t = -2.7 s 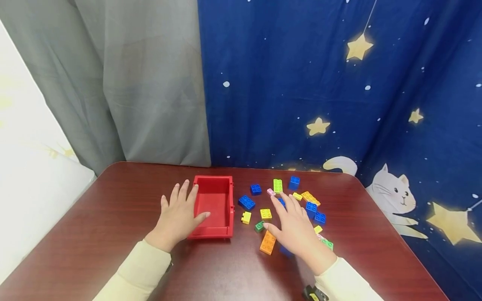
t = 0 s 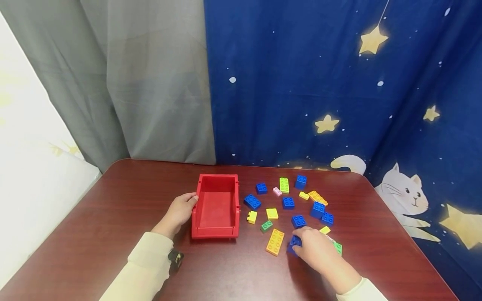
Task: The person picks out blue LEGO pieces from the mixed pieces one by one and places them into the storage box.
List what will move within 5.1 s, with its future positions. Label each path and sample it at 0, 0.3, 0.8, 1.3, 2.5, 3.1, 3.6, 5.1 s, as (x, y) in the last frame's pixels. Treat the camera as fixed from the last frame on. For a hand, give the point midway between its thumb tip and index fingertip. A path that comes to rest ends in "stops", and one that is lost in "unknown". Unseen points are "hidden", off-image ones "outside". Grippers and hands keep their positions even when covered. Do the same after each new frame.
tall blue square LEGO brick: (294, 245) (293, 236) (270, 215) (243, 209) (208, 216) (205, 218) stops
right hand: (289, 243) (286, 234) (265, 215) (239, 210) (201, 217) (198, 219) (197, 221) (194, 221)

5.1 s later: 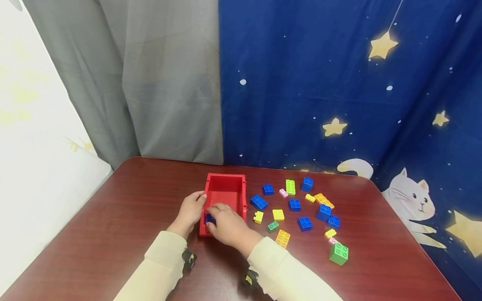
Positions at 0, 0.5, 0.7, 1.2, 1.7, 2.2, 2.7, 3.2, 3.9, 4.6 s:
right hand: (202, 219) (209, 210) (217, 207) (244, 205) (272, 206) (287, 214) (293, 222) (297, 224) (296, 224) (295, 219)

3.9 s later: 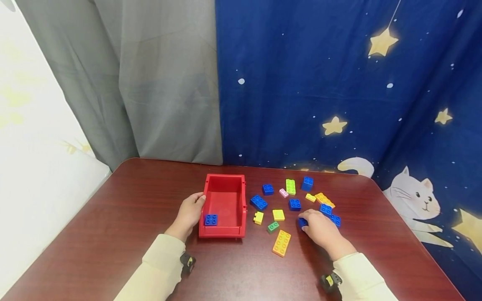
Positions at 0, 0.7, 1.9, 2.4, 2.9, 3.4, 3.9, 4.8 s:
blue square LEGO brick: (303, 222) (302, 218) (270, 203) (254, 203) (235, 205) (223, 207) (217, 206) (215, 206)
right hand: (297, 224) (296, 219) (262, 204) (246, 205) (226, 207) (214, 208) (208, 208) (206, 208)

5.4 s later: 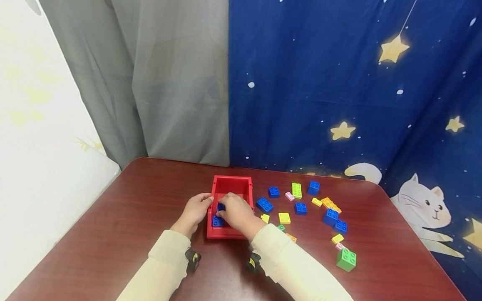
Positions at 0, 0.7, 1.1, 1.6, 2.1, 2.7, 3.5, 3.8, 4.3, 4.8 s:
right hand: (213, 209) (211, 211) (211, 213) (211, 216) (211, 215) (213, 210) (253, 204) (270, 204) (296, 202) (319, 200)

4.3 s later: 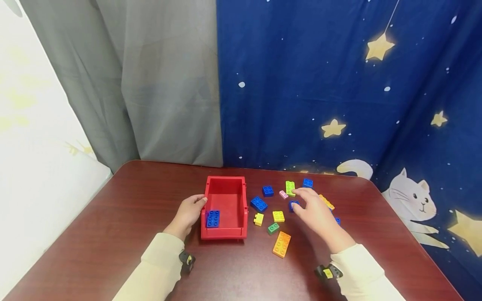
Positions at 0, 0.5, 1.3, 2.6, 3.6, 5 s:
tall blue square LEGO brick: (323, 213) (323, 213) (324, 213) (322, 213) (320, 208) (289, 199)
right hand: (289, 199) (311, 197) (319, 209) (321, 212) (316, 206) (285, 199)

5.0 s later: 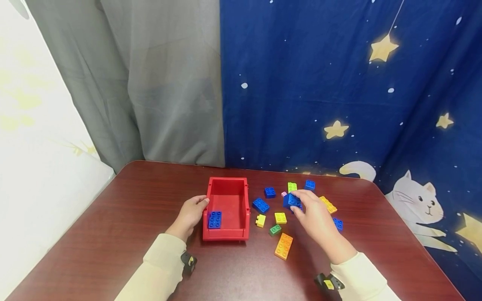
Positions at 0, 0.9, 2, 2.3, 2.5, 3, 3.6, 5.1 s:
tall blue square LEGO brick: (291, 201) (267, 199) (241, 201) (235, 202) (231, 202) (227, 201) (223, 203) (216, 205)
right hand: (288, 201) (261, 200) (235, 202) (228, 202) (224, 202) (220, 202) (216, 204) (209, 204)

